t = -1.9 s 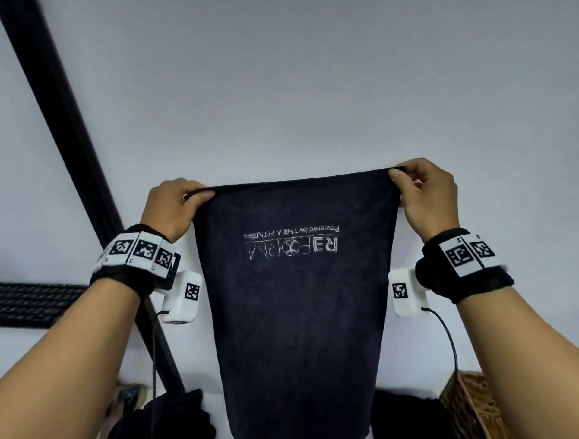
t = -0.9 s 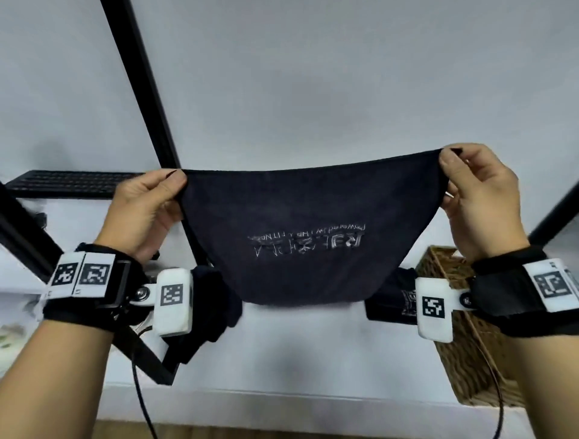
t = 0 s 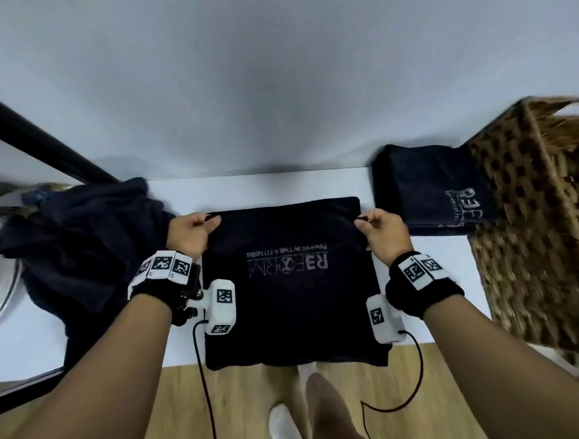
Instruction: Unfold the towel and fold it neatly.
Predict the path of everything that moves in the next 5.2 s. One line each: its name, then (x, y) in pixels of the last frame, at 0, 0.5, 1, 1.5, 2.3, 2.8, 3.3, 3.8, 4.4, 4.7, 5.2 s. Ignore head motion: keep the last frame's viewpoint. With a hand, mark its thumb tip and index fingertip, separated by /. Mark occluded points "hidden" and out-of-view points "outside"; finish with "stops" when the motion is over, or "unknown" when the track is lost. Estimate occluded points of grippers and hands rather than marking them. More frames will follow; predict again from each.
dark navy towel with white logo: (291, 285) (291, 283) (291, 282) (287, 284) hidden (271, 318) (256, 181) (283, 286) (287, 267) stops
left hand: (218, 219)/(216, 225) (215, 209)/(214, 214) (218, 216)/(217, 218) (174, 205)/(177, 209) unknown
right hand: (355, 221)/(356, 224) (350, 200)/(351, 201) (345, 195)/(343, 199) (382, 176)/(379, 177) unknown

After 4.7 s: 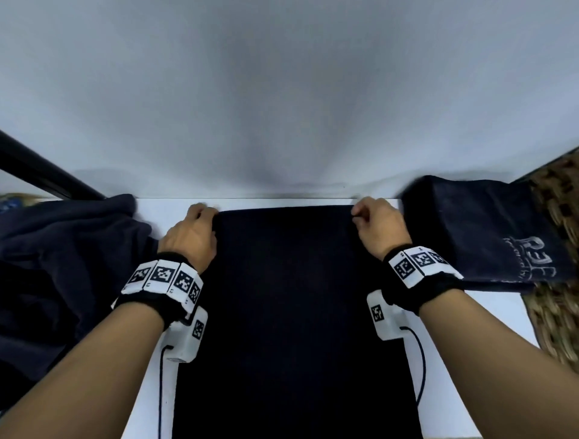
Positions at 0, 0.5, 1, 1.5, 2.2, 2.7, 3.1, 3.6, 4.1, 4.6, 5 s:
dark navy towel with white logo: (291, 317) (293, 318) (285, 375) (290, 359) (285, 339) (285, 339) (282, 333) (285, 333) (286, 317) (288, 337) (282, 363)
left hand: (210, 230)/(212, 209) (199, 218)/(204, 209) (165, 302)/(157, 299) (178, 362)/(181, 367) (239, 346)/(226, 309) (240, 344)/(222, 300) (248, 340)/(231, 289) (248, 341)/(229, 294) (266, 302)/(247, 265) (285, 372)/(275, 349) outside/(265, 393)
right hand: (362, 215)/(356, 210) (378, 210)/(369, 199) (434, 279)/(424, 267) (417, 349)/(413, 346) (369, 320)/(372, 322) (398, 338)/(403, 332) (355, 318)/(363, 329) (358, 328)/(365, 333) (326, 265)/(333, 254) (335, 349)/(357, 370) outside/(335, 400)

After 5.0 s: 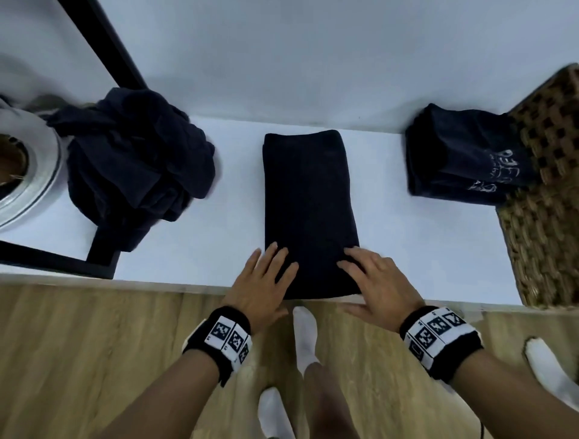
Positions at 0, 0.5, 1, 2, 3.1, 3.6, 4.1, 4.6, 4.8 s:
dark navy towel with white logo: (309, 213) (312, 202) (312, 188) (375, 168) (465, 149) stops
dark navy towel with white logo: (140, 161) (140, 161) (140, 161) (140, 161) (140, 161) (140, 161) (134, 147) outside outside
left hand: (285, 304)/(287, 263) (288, 239)/(289, 230) (285, 162)/(286, 155) (370, 148)/(340, 137) (470, 128)/(454, 105) (246, 132)/(243, 117) (140, 144)/(140, 121) outside unknown
right hand: (341, 305)/(343, 268) (354, 251)/(348, 242) (340, 149)/(344, 151) (425, 129)/(441, 135) (502, 131)/(501, 124) (260, 123)/(251, 113) (165, 141)/(163, 142) outside unknown

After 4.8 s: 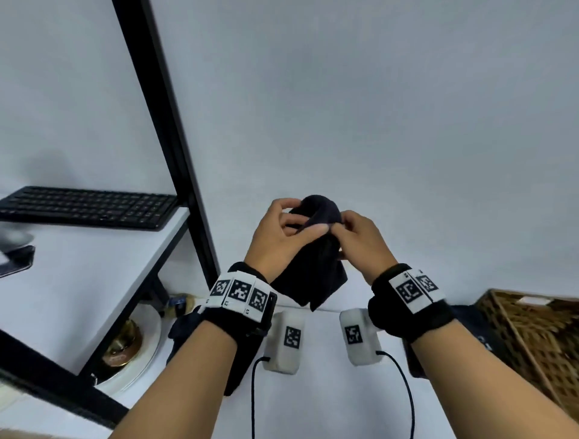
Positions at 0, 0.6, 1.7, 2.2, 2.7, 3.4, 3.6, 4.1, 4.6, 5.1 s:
dark navy towel with white logo: (315, 253) (339, 253) (318, 256) (349, 261) (317, 259) (298, 230) (306, 236) (345, 152) (366, 203) (340, 387)
left hand: (326, 229)/(309, 208) (343, 196)/(345, 199) (294, 163)/(292, 175) (370, 184)/(362, 192) (355, 110)/(346, 130) (283, 81)/(286, 94) (247, 94)/(253, 106) outside (160, 88)/(167, 90) (259, 318)/(263, 321)
right hand: (329, 225)/(331, 231) (367, 218)/(367, 210) (393, 234)/(403, 234) (367, 190)/(374, 184) (380, 223)/(374, 206) (398, 220)/(405, 227) (429, 167)/(430, 175) outside outside (457, 324)/(450, 329)

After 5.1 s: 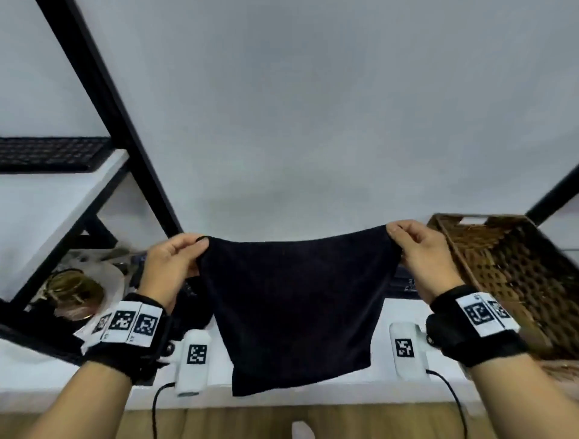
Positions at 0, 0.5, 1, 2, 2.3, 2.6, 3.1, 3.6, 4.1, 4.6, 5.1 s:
dark navy towel with white logo: (299, 308) (298, 336) (298, 338) (300, 274) (307, 210) (311, 229) (294, 243) (298, 297) (300, 313) (300, 317) (300, 319)
left hand: (206, 241)/(210, 243) (243, 290)/(245, 292) (253, 284)/(252, 285) (214, 248)/(221, 248) (169, 182)/(169, 173) (154, 151)/(151, 143) (201, 203)/(208, 199) (231, 354)/(242, 346) (262, 287)/(265, 282) (268, 271)/(259, 258) (253, 267)/(253, 257)
right hand: (388, 226)/(382, 232) (345, 290)/(344, 293) (340, 285)/(340, 288) (385, 228)/(387, 230) (432, 164)/(438, 162) (453, 131)/(465, 125) (380, 194)/(378, 192) (369, 333)/(367, 330) (330, 275)/(327, 274) (314, 255)/(312, 254) (339, 255)/(334, 251)

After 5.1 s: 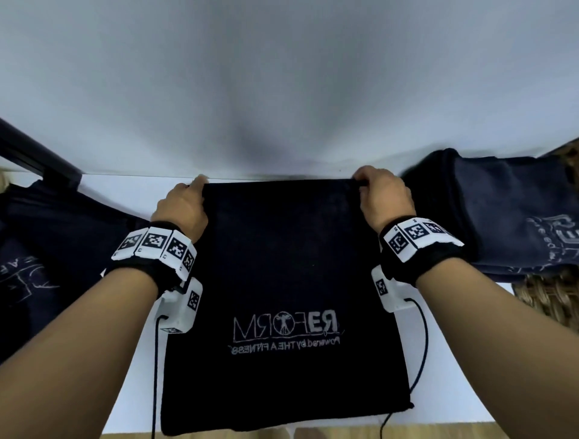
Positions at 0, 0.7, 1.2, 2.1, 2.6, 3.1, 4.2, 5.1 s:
dark navy towel with white logo: (285, 299) (279, 297) (264, 291) (271, 316) (270, 328) (270, 337) (286, 311) (290, 304)
left hand: (200, 202)/(203, 182) (189, 199)/(193, 188) (114, 205)/(94, 201) (149, 388)/(154, 384) (144, 407)/(145, 404) (224, 377)/(208, 340) (256, 387)/(280, 334) outside/(246, 417)
right hand: (366, 188)/(356, 178) (359, 192)/(364, 183) (407, 196)/(407, 185) (397, 358)/(388, 351) (392, 383)/(383, 376) (338, 304)/(335, 299) (303, 395)/(309, 386) (316, 436)/(311, 387)

